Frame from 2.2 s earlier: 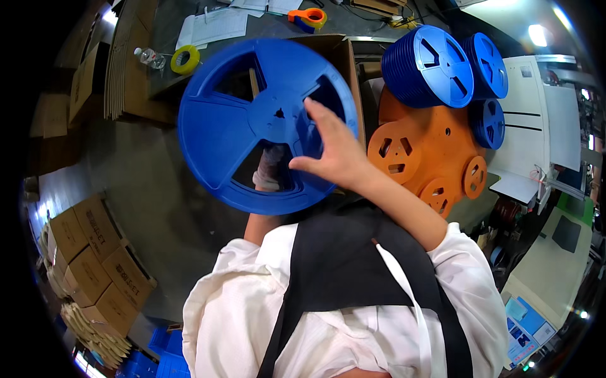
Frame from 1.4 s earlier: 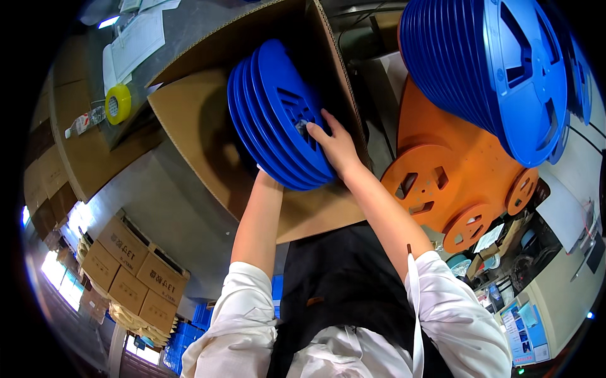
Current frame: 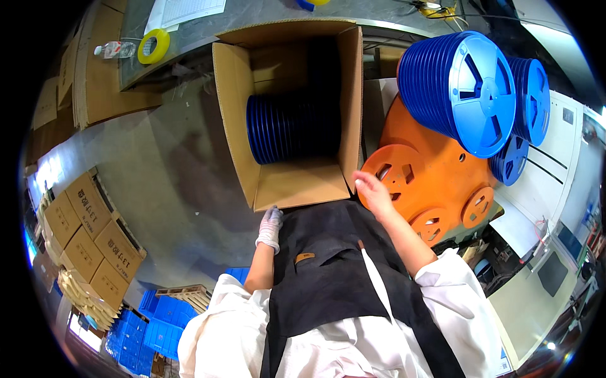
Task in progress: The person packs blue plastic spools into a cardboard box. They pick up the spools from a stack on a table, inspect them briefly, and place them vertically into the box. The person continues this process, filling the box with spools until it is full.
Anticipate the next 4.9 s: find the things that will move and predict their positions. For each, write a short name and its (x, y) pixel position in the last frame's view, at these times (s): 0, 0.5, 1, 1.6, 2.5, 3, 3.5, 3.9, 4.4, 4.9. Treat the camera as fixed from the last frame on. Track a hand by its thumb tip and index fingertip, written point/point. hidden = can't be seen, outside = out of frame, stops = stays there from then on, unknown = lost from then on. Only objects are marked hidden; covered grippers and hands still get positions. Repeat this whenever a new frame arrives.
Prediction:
stack of blue plastic spools: (469, 91) (473, 86) (480, 86) (466, 83) (413, 196) (359, 225) (383, 240) (404, 254) (402, 244) (397, 249)
bunch of blue plastic spools: hidden hidden hidden hidden hidden hidden hidden (254, 191) (201, 198) (259, 179)
left hand: (276, 208)/(277, 204) (264, 203)/(265, 203) (274, 196)/(272, 190) (280, 201)/(283, 197) (238, 168)/(241, 156) (395, 282)/(421, 229) (293, 260)/(308, 238) (244, 267)/(249, 257) (194, 268)/(190, 251) (280, 251)/(288, 250)
right hand: (355, 183)/(353, 173) (431, 112)/(460, 92) (440, 124)/(454, 110) (406, 111)/(414, 106) (500, 273)/(487, 257) (460, 315)/(433, 305) (493, 303)/(469, 288) (472, 302)/(449, 261) (469, 313)/(461, 288) (484, 328)/(470, 312)

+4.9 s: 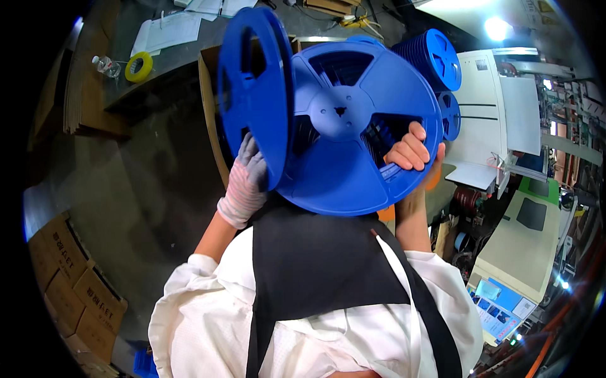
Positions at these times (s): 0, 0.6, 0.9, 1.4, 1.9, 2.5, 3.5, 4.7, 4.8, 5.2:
stack of blue plastic spools: (352, 125) (360, 137) (357, 138) (347, 132) (372, 145) (362, 147) (392, 152) (383, 129) (381, 126) (350, 112)
bunch of blue plastic spools: (256, 96) (271, 108) (222, 115) (205, 124) (298, 137) (212, 140) (261, 87) hidden hidden hidden
left hand: (269, 166)/(277, 149) (238, 162)/(245, 150) (168, 174)/(177, 166) (260, 182)/(251, 151) (286, 203)/(293, 178) (169, 180)/(176, 162) (264, 89)/(262, 85) (235, 162)/(230, 159) (233, 161)/(228, 158) (252, 161)/(250, 133)
right hand: (447, 147)/(425, 138) (418, 119)/(390, 110) (426, 143)/(408, 135) (438, 137)/(421, 130) (431, 119)/(401, 111) (416, 138)/(399, 128) (426, 161)/(414, 153) (440, 141)/(422, 137) (441, 140)/(422, 135) (445, 143)/(417, 138)

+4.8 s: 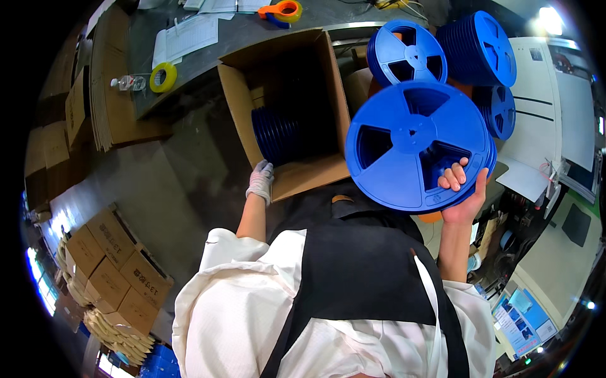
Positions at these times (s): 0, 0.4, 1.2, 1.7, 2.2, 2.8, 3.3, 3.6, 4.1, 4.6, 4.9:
stack of blue plastic spools: (419, 146) (379, 136) (426, 161) (397, 156) (395, 167) (404, 168) (398, 159) (393, 162) (406, 167) (417, 157) (423, 153)
bunch of blue plastic spools: hidden hidden (292, 123) (241, 124) (312, 120) (263, 151) (232, 137) (297, 125) (326, 143) (286, 136) (276, 137)
left hand: (271, 165)/(267, 160) (281, 180)/(273, 157) (249, 209)/(248, 196) (266, 208)/(259, 190) (300, 204)/(306, 194) (206, 198)/(213, 188) (273, 200)/(259, 183) (304, 216)/(309, 204) (314, 213)/(325, 193) (227, 186)/(235, 176) (218, 185)/(226, 176)
right hand: (487, 169)/(466, 161) (486, 188)/(454, 179) (476, 167)/(450, 160) (487, 187)/(459, 180) (493, 186)/(460, 185) (464, 163)/(443, 166) (489, 193)/(466, 191) (490, 204)/(463, 203) (482, 164)/(448, 165) (421, 156)/(413, 153) (386, 159)/(391, 155)

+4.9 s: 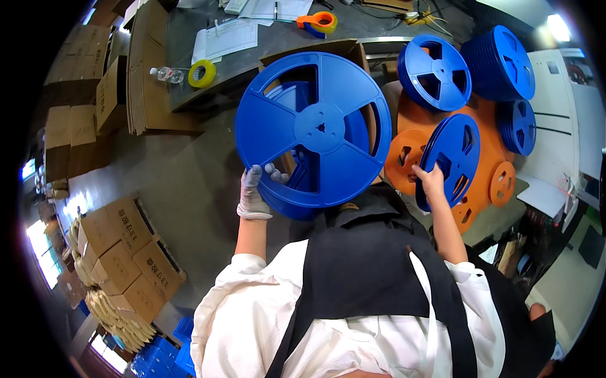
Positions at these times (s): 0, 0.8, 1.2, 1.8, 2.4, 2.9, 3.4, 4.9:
stack of blue plastic spools: (449, 163) (423, 145) (423, 145) (423, 145) (423, 145) (423, 145) (429, 161) (430, 159)
bunch of blue plastic spools: hidden (335, 86) (339, 86) (349, 84) (339, 98) (341, 89) (341, 89) hidden
bunch of blue plastic spools: (314, 132) (319, 135) (303, 139) (301, 113) (319, 100) (326, 89) (326, 89) (319, 97)
left hand: (256, 166)/(264, 161) (325, 162)/(311, 147) (315, 159)/(299, 151) (307, 120)/(297, 116) (324, 96)/(318, 92) (313, 217)/(304, 204) (309, 211)/(303, 201) (320, 120)/(308, 112)
right hand: (414, 166)/(419, 163) (364, 136)/(368, 124) (335, 93)/(337, 88) (364, 95)/(361, 78) (348, 99)/(351, 85) (395, 188)/(408, 170) (395, 189)/(406, 178) (396, 191)/(406, 179)

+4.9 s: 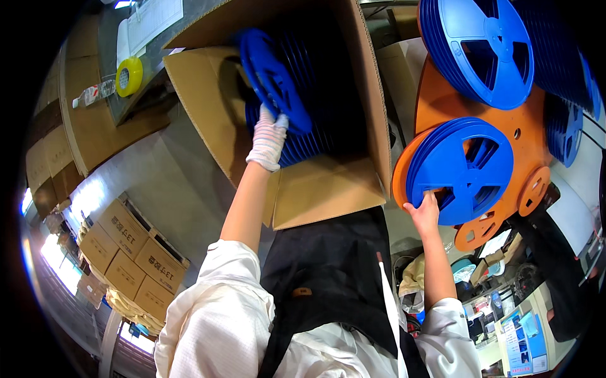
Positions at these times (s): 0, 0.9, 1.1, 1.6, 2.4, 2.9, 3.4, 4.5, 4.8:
stack of blue plastic spools: (461, 171) (456, 168) (460, 169) (461, 172) (496, 274) (448, 356) (435, 366) (483, 321) (513, 318)
bunch of blue plastic spools: (276, 80) (295, 63) (283, 66) (281, 71) (284, 66) stops
bunch of blue plastic spools: hidden hidden hidden hidden hidden hidden hidden (151, 321) (134, 287)
left hand: (288, 112)/(270, 98) (292, 79)/(288, 73) (280, 90)/(276, 74) (287, 108)/(272, 89) (266, 207)/(256, 184) (292, 347)/(170, 332) (236, 216)/(204, 179) (142, 323)/(166, 318) (124, 298)/(125, 265)
right hand: (406, 205)/(422, 187) (407, 208)/(424, 190) (406, 207)/(423, 190) (406, 205)/(424, 187) (503, 275)/(507, 254) (498, 357)/(507, 335) (497, 370)/(512, 336) unknown

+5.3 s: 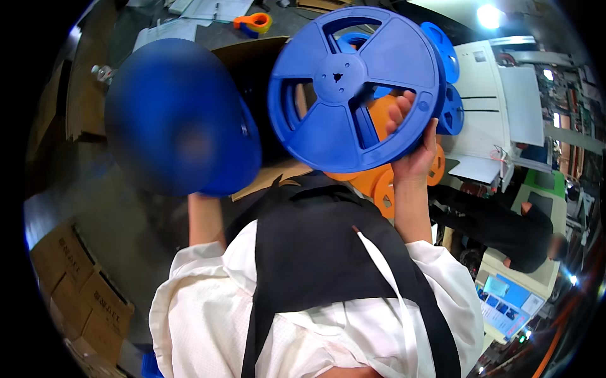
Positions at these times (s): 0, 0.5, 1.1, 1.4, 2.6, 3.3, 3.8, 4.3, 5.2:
stack of blue plastic spools: (352, 89) (375, 84) (383, 100) (371, 82) hidden hidden hidden hidden hidden
bunch of blue plastic spools: (183, 118) (245, 113) (200, 125) (191, 129) (249, 110) (230, 107) (240, 109) (240, 90) (240, 90)
left hand: (209, 117)/(215, 104) (252, 123)/(284, 103) (189, 140)/(214, 121) (203, 125)/(213, 115) (237, 130)/(253, 115) (219, 113)/(224, 112) (223, 134)/(229, 130) (245, 202)/(241, 202) (241, 189)/(238, 185)
right hand: (440, 123)/(406, 95) (420, 123)/(409, 110) (449, 143)/(433, 128) (448, 128)/(428, 112) (364, 109)/(361, 100) (321, 151)/(348, 151) (321, 151)/(349, 152) (343, 124)/(362, 111) (399, 97)/(390, 89)

